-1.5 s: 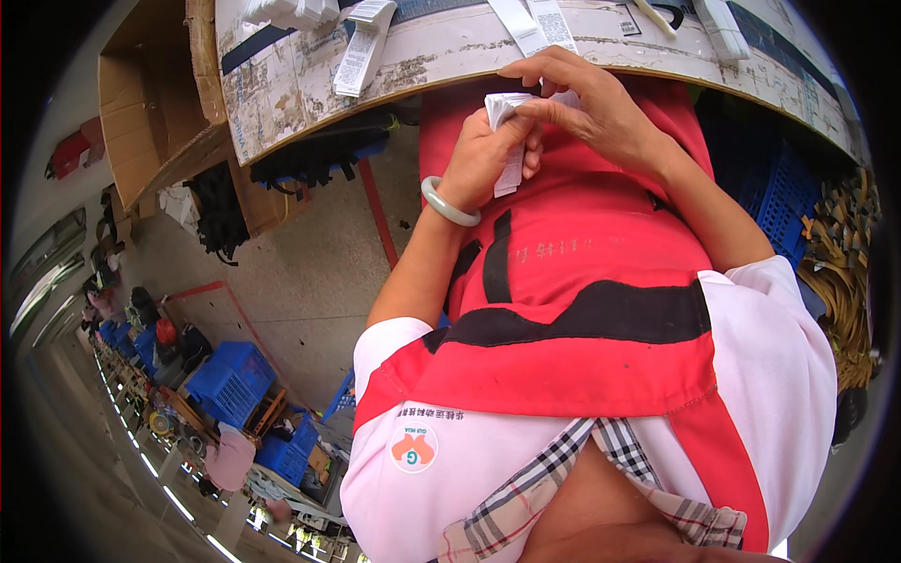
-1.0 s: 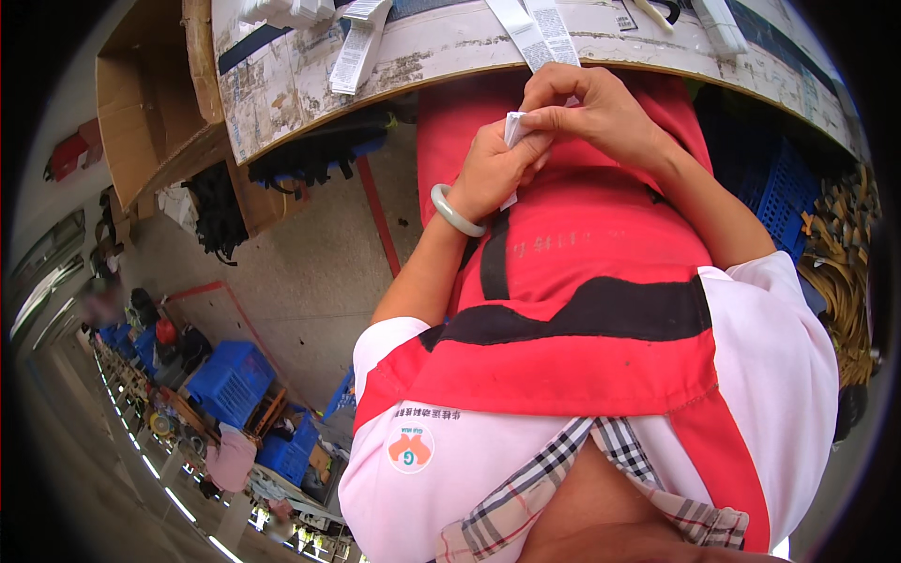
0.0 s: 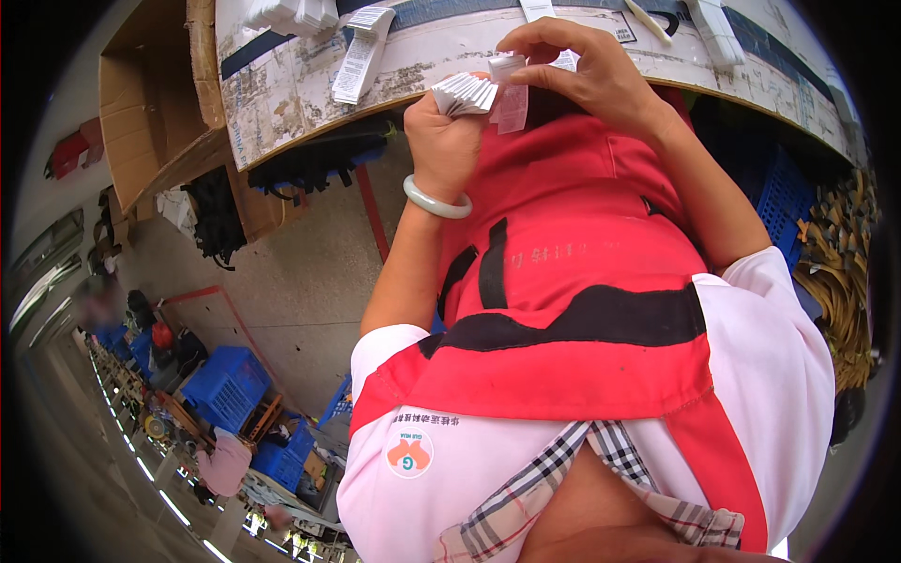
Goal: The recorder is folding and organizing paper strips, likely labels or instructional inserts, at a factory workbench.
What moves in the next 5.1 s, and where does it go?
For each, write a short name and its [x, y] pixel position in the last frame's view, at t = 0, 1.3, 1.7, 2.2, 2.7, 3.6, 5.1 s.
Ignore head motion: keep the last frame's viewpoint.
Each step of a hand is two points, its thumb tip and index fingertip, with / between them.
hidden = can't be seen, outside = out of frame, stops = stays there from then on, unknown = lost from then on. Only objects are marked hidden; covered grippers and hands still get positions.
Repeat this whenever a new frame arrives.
bundle of folded white labels: [463, 96] [472, 102] [475, 107] [484, 124] [512, 132] [480, 2] [488, 45]
white printed label strip: [510, 91] [516, 113] [517, 164] [499, 160] hidden hidden hidden
white printed label strip: hidden hidden hidden hidden hidden [535, 16] [529, 67]
left hand: [499, 99]/[490, 80] [507, 97]/[499, 82] [494, 86]/[522, 103] [505, 108]/[520, 127] [542, 135]/[548, 146] [487, 11]/[492, 7] [517, 53]/[516, 40]
right hand: [518, 69]/[512, 54] [531, 89]/[527, 82] [523, 111]/[519, 113] [521, 112]/[501, 86] [525, 113]/[522, 116] [583, 3]/outside [553, 39]/[546, 26]

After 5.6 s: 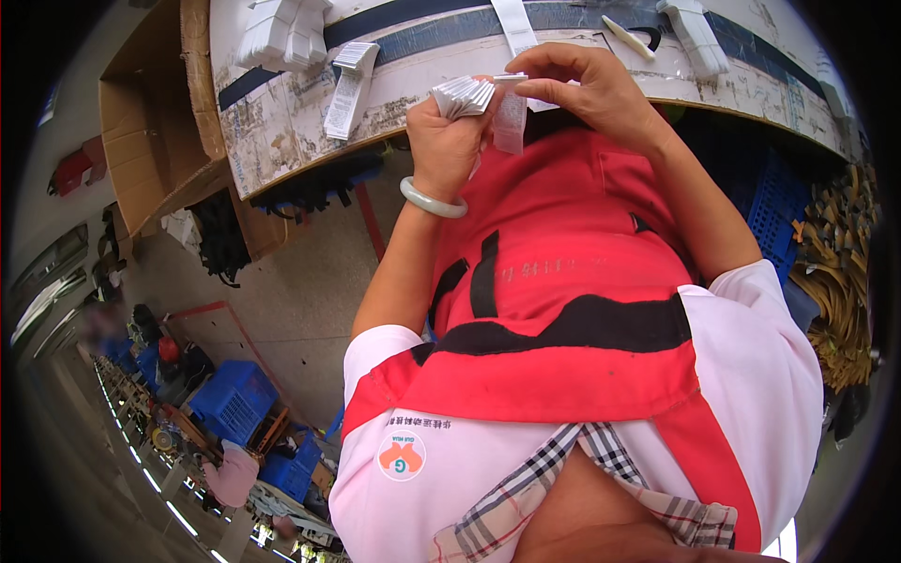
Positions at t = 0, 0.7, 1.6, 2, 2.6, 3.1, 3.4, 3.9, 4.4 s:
bundle of folded white labels: [462, 97] [487, 112] [473, 98] [470, 98] [497, 147] [510, 146] [491, 118] [467, 89] [470, 94]
white printed label strip: [510, 113] [502, 152] [515, 94] [530, 147] hidden hidden hidden hidden hidden
white printed label strip: hidden hidden hidden hidden [529, 68] [529, 68] [524, 46] [506, 106] [512, 113]
left hand: [500, 97]/[496, 85] [500, 94]/[527, 110] [498, 98]/[500, 84] [501, 95]/[514, 103] [522, 143]/[533, 147] [534, 149]/[535, 166] [521, 117]/[532, 124] [492, 92]/[492, 79] [502, 91]/[501, 88]
right hand: [524, 88]/[517, 81] [520, 73]/[513, 72] [527, 84]/[521, 80] [534, 116]/[531, 121] [521, 166]/[500, 124] [523, 117]/[521, 112] [523, 31]/[521, 20] [520, 72]/[515, 60] [522, 82]/[521, 79]

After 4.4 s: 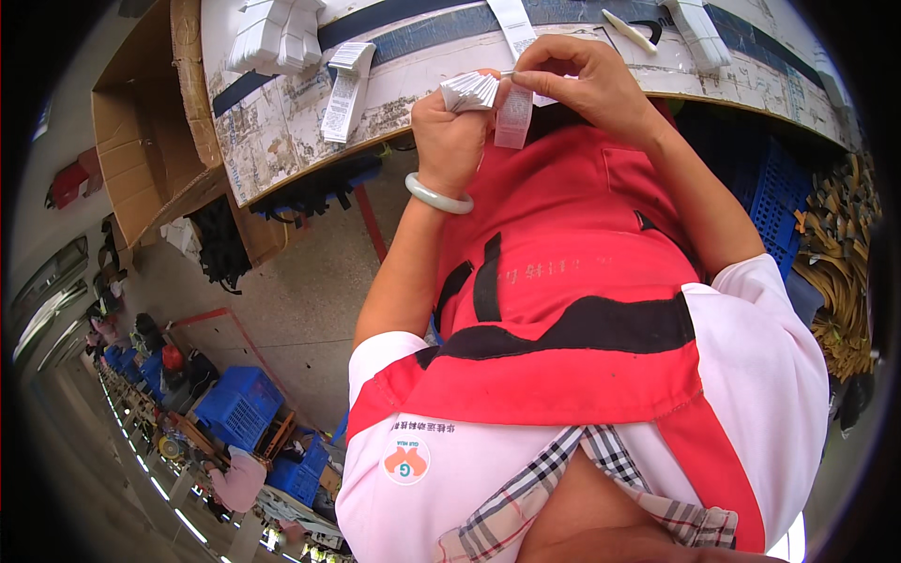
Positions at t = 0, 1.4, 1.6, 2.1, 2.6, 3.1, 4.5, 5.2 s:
bundle of folded white labels: [469, 93] [459, 87] [461, 90] [466, 93] [482, 114] [456, 86] [455, 91] [451, 83]
white printed label strip: [514, 111] [510, 99] [504, 100] [511, 108] [503, 163] hidden hidden hidden
white printed label strip: hidden hidden hidden hidden [513, 29] [526, 61] [517, 147] hidden
white printed label strip: hidden hidden hidden hidden hidden hidden [513, 37] [526, 53]
left hand: [502, 88]/[501, 85] [502, 84]/[495, 69] [496, 85]/[491, 72] [500, 87]/[496, 83] [501, 99]/[526, 111] [496, 77]/[493, 69] [488, 81]/[505, 92] [487, 73]/[496, 79]
right hand: [523, 79]/[521, 76] [522, 72]/[517, 66] [519, 75]/[514, 73] [521, 82]/[517, 79] [514, 84]/[507, 77] [524, 32]/[528, 26] [519, 100]/[517, 107] [523, 28]/[527, 22]

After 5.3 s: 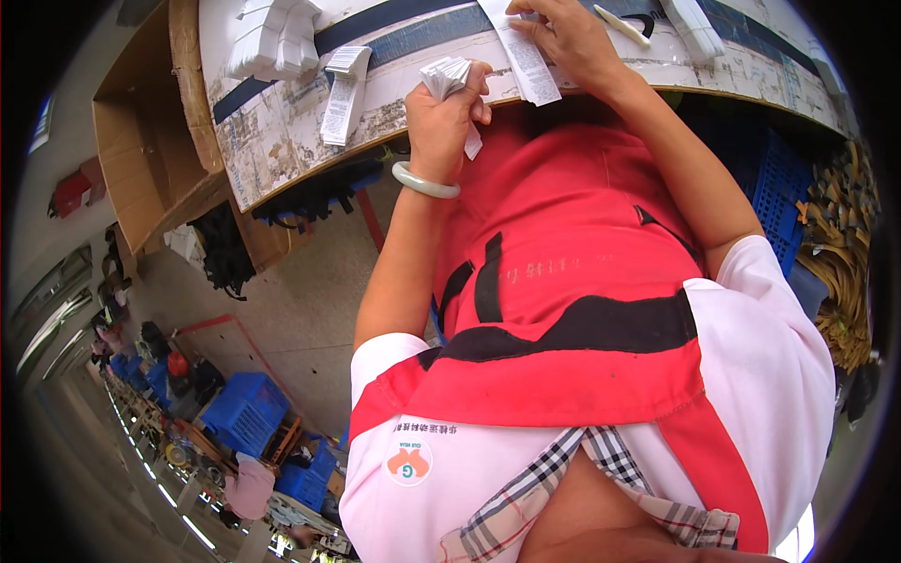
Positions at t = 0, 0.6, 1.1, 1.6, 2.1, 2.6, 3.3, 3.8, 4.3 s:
bundle of folded white labels: [445, 79] [458, 76] [457, 80] [448, 82] [454, 86] [487, 130] [496, 147] [513, 155] [473, 139]
white printed label strip: [522, 52] [497, 88] [497, 92] [499, 90] [497, 92] [505, 139] hidden hidden hidden
left hand: [483, 67]/[491, 71] [480, 81]/[483, 63] [491, 78]/[481, 62] [489, 76]/[482, 66] [492, 81]/[481, 69] [478, 86]/[521, 109] [523, 153]/[526, 155] [542, 161]/[545, 167] [483, 119]/[503, 124]
right hand: [521, 25]/[526, 19] [515, 52]/[518, 43] [516, 64]/[505, 58] [518, 60]/[505, 56] [514, 69]/[502, 63] [504, 100]/[504, 99] [516, 162]/[492, 119] [521, 153]/[521, 146] [615, 18]/[619, 12]

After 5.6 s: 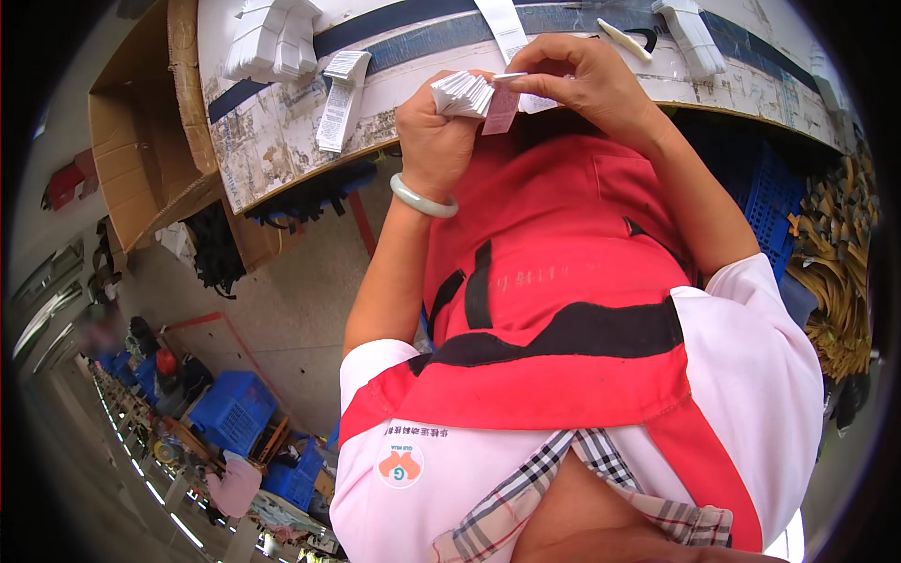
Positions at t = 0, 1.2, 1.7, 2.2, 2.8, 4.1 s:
bundle of folded white labels: [462, 96] [453, 85] [479, 79] [461, 86] [456, 92] [464, 136]
white printed label strip: [501, 104] [505, 90] [516, 45] [521, 69] [499, 96] [482, 181]
white printed label strip: hidden [473, 35] [487, 16] [497, 78] [475, 52] [473, 67]
left hand: [485, 97]/[489, 81] [487, 84]/[480, 74] [489, 85]/[501, 62] [487, 80]/[484, 53] [491, 89]/[486, 69] [480, 125]/[503, 131]
right hand: [519, 82]/[512, 73] [512, 54]/[512, 44] [542, 26]/[537, 12] [526, 39]/[523, 32] [517, 77]/[510, 74] [489, 108]/[489, 103]

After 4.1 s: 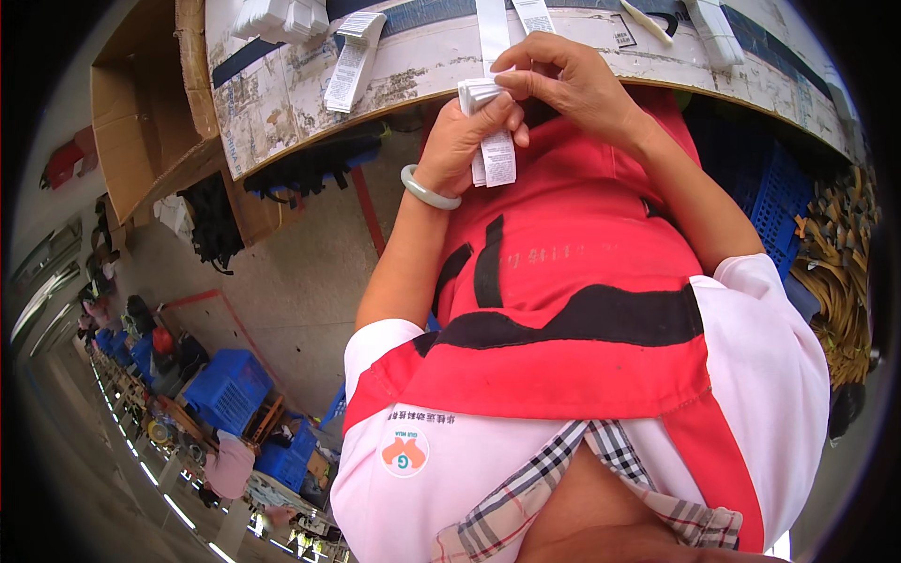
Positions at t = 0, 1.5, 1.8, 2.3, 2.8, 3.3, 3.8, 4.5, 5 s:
bundle of folded white labels: [480, 103] [465, 101] [483, 107] [496, 109] [497, 99] [470, 51] [471, 65] stops
white printed label strip: [493, 34] [500, 140] [501, 165] hidden hidden hidden hidden hidden hidden
left hand: [498, 92]/[520, 101] [481, 74]/[514, 94] [518, 107]/[523, 116] [520, 120]/[526, 126] [526, 107]/[537, 112] [503, 50]/[513, 52] [504, 67]/[512, 64] [497, 72]/[507, 67] [498, 75]/[507, 67]
right hand: [508, 75]/[507, 72] [511, 97]/[513, 102] [512, 93]/[507, 90] [510, 111]/[508, 101] [532, 10]/[530, 0] [557, 6]/outside [640, 12]/[639, 10] [653, 34]/[655, 18] [633, 16]/[631, 12]

